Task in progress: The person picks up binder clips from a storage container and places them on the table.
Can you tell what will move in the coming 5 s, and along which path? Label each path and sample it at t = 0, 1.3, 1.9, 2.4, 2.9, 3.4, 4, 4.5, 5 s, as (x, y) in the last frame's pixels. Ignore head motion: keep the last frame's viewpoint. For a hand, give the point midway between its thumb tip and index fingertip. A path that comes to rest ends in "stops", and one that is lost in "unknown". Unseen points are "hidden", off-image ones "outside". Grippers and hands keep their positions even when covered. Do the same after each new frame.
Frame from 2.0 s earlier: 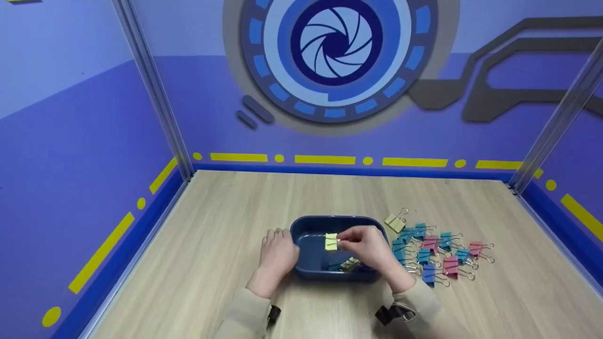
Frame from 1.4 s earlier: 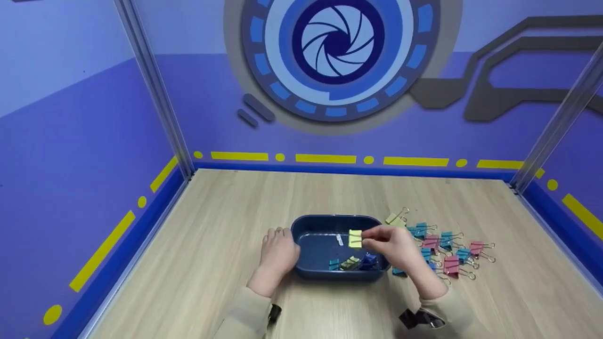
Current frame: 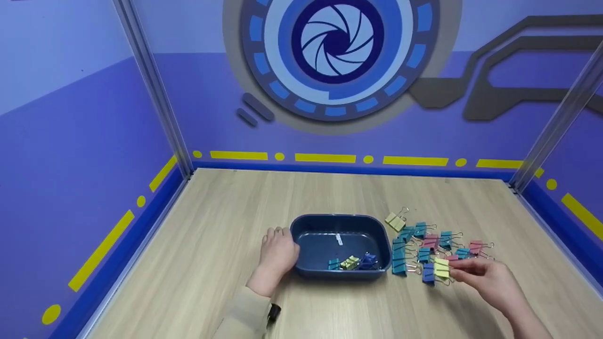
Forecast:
right hand: (451, 272) (459, 274) (458, 272) (448, 255) (392, 244) (360, 247) (342, 261) (341, 264) (336, 262)

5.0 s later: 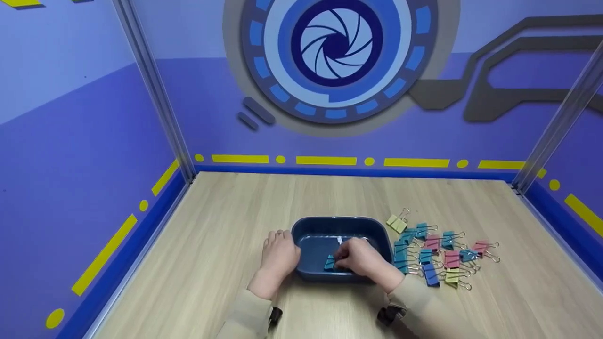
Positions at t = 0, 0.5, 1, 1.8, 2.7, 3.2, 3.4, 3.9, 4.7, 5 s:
teal binder clip: (330, 263) (327, 260) (325, 253) (337, 245) (391, 252) (450, 269) (466, 279) (474, 293) (468, 282) (467, 280)
right hand: (337, 265) (335, 260) (334, 254) (347, 247) (400, 254) (457, 270) (473, 278) (481, 293) (476, 281) (476, 280)

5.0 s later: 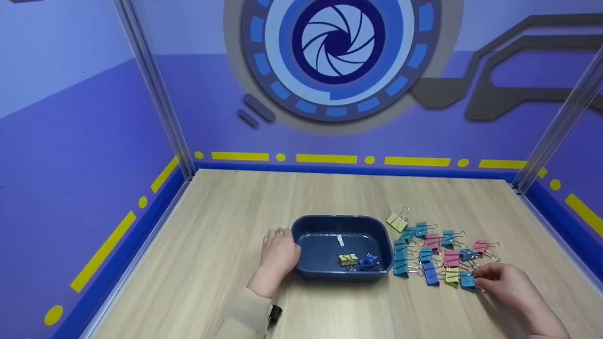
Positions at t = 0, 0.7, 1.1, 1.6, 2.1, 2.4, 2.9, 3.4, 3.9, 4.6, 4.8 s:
yellow binder clip: (348, 259) (348, 259) (348, 259) (348, 259) (345, 259) (339, 259) (337, 262) (336, 262) (336, 255) (344, 245) (356, 243)
right hand: (476, 279) (473, 265) (433, 252) (377, 245) (355, 259) (349, 262) (344, 261) (344, 263) (345, 255) (355, 246) (367, 245)

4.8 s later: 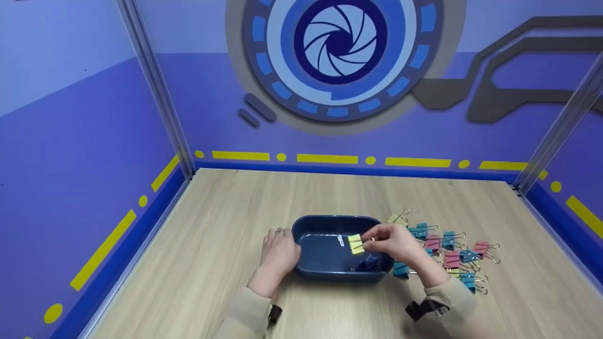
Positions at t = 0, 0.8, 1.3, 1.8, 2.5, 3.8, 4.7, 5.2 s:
yellow binder clip: (356, 244) (407, 277) (408, 288) (407, 280) (406, 278) hidden hidden hidden
large blue binder clip: (371, 261) (371, 261) (371, 261) (371, 261) (371, 261) (365, 262) (337, 252) (337, 252)
right hand: (367, 245) (414, 279) (416, 290) (414, 282) (418, 274) (369, 259) (350, 252) (347, 249)

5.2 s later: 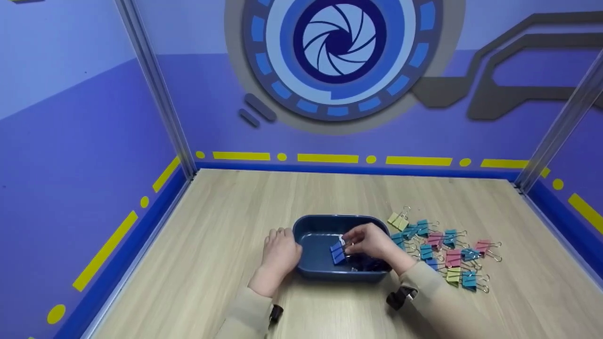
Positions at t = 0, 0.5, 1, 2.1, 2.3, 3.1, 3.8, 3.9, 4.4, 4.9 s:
large blue binder clip: (338, 251) (337, 253) (338, 249) (367, 250) (379, 257) (432, 299) (436, 286) (435, 283) stops
right hand: (348, 248) (347, 252) (348, 249) (379, 249) (391, 256) (443, 296) (447, 286) (446, 284) (446, 280) (447, 277)

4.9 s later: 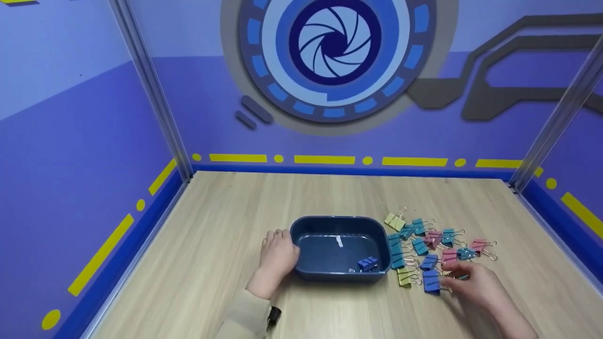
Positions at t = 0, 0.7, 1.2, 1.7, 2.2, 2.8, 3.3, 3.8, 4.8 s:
small blue binder clip: (367, 264) (367, 264) (364, 263) (360, 263) (344, 258) (338, 257) (341, 251) (367, 250) (471, 303)
right hand: (443, 276) (403, 253) (370, 260) (369, 258) (350, 259) (347, 257) (350, 252) (377, 251) (478, 304)

